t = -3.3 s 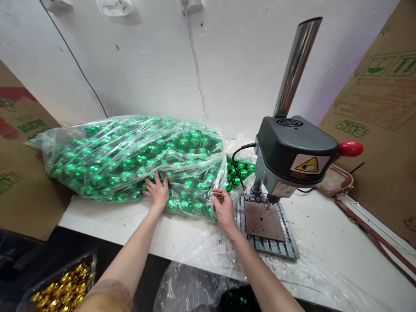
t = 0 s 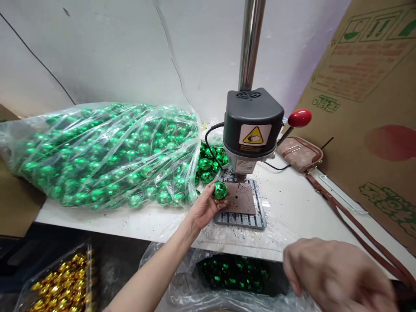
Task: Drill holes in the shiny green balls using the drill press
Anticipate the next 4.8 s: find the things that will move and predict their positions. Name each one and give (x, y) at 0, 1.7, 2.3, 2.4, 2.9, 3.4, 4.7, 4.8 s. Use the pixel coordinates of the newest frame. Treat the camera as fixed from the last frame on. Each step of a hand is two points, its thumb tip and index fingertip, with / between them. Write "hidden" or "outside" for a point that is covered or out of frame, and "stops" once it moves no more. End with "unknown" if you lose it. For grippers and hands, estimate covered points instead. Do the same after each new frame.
drill press lever with red knob: (298, 120) hidden (302, 155) (301, 160) (298, 175) (295, 181) (301, 156) (300, 157)
shiny green ball: (220, 191) (239, 191) (239, 192) (239, 192) (239, 193) (239, 192) hidden hidden
left hand: (216, 183)/(218, 180) (245, 199)/(237, 185) (244, 199)/(238, 185) (244, 199)/(238, 185) (245, 199)/(238, 185) (244, 200)/(237, 185) (212, 190)/(219, 184) (207, 180)/(215, 174)

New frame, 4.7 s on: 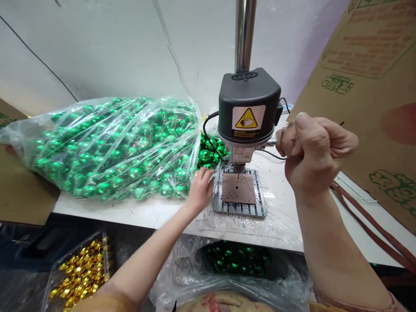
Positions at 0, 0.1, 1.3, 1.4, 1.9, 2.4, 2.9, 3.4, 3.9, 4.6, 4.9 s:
drill press lever with red knob: (298, 141) (297, 142) (303, 143) (304, 144) (300, 153) (295, 162) (293, 169) (294, 167) (298, 139) (299, 143) (302, 143)
shiny green ball: hidden hidden (234, 180) (236, 181) (238, 184) (238, 183) (239, 183) (239, 183) (246, 252) hidden hidden
shiny green ball: hidden hidden (207, 176) (207, 176) (207, 176) (207, 176) (207, 176) (207, 176) (207, 176) (213, 171) (231, 177)
left hand: (212, 181)/(218, 175) (207, 172)/(215, 166) (237, 182)/(231, 173) (239, 184)/(233, 174) (243, 188)/(237, 176) (243, 188)/(238, 176) (243, 188)/(237, 176) (243, 188)/(237, 176) (257, 271)/(252, 241) (217, 174)/(213, 163) (230, 177)/(226, 169)
right hand: (296, 116)/(296, 155) (297, 118)/(296, 156) (300, 120)/(297, 158) (298, 120)/(296, 158) (293, 130)/(297, 166) (286, 152)/(296, 178) (277, 164)/(298, 186) (280, 157)/(294, 182) (297, 110)/(298, 150) (301, 117)/(297, 156) (301, 116)/(298, 156)

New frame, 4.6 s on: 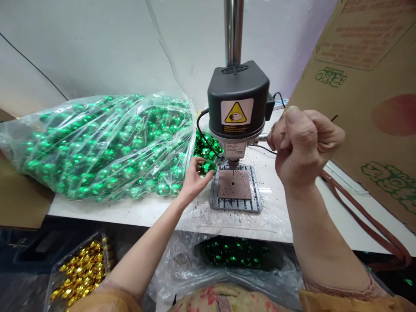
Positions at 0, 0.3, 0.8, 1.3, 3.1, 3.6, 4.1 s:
drill press lever with red knob: (288, 137) (291, 137) (291, 136) (289, 124) (287, 141) (288, 130) (287, 129)
shiny green ball: (207, 168) (225, 174) (231, 174) (236, 178) (234, 178) (236, 260) hidden
left hand: (213, 171)/(209, 160) (225, 174)/(222, 166) (232, 176)/(227, 166) (239, 186)/(233, 172) (238, 185)/(231, 173) (235, 246)/(242, 234) (213, 161)/(216, 153)
right hand: (289, 110)/(287, 150) (289, 109)/(288, 150) (288, 110)/(289, 150) (285, 81)/(290, 129) (283, 120)/(289, 158) (288, 98)/(288, 140) (290, 99)/(290, 139)

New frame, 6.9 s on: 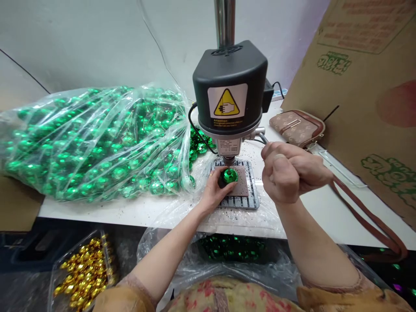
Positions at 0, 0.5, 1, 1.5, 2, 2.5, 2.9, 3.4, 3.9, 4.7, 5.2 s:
drill press lever with red knob: (281, 161) (281, 165) (292, 116) (289, 120) (289, 116) (291, 116) (292, 117) (292, 112) (290, 130) (283, 159) (280, 164)
shiny green ball: (230, 176) (231, 176) (234, 213) hidden hidden hidden hidden hidden hidden hidden hidden
shiny green ball: hidden hidden hidden hidden hidden (203, 164) (223, 172) (229, 176) stops
left hand: (236, 181)/(229, 168) (235, 181)/(229, 168) (245, 222)/(235, 202) (199, 154)/(203, 149) (213, 151)/(209, 142) (202, 159)/(199, 155) (226, 177)/(220, 163) (234, 182)/(227, 167) (235, 183)/(228, 168) stops
right hand: (271, 157)/(289, 180) (267, 156)/(284, 181) (287, 69)/(293, 121) (293, 69)/(291, 124) (292, 68)/(293, 123) (293, 68)/(291, 124) (292, 68)/(293, 126) (303, 48)/(293, 119) (285, 89)/(287, 141) (273, 152)/(288, 178) (266, 159)/(283, 183)

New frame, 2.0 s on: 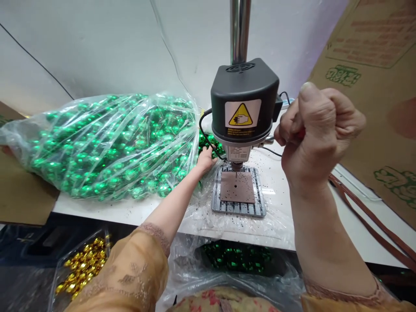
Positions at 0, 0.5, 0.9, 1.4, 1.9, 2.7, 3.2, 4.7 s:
drill press lever with red knob: (298, 127) (301, 127) (301, 128) (302, 124) (300, 140) (292, 166) (289, 171) (301, 135)
shiny green ball: hidden (211, 168) (229, 177) (235, 181) (237, 182) (237, 183) (238, 182) hidden
left hand: (220, 156)/(216, 147) (210, 163)/(207, 159) (232, 182)/(227, 168) (240, 188)/(234, 172) (242, 189)/(235, 174) (243, 189)/(235, 174) (243, 190)/(235, 174) (218, 170)/(217, 165)
right hand: (302, 86)/(302, 134) (303, 86)/(301, 134) (302, 87)/(303, 136) (313, 72)/(302, 130) (295, 104)/(297, 149) (283, 160)/(297, 185) (276, 166)/(292, 190) (302, 97)/(302, 143)

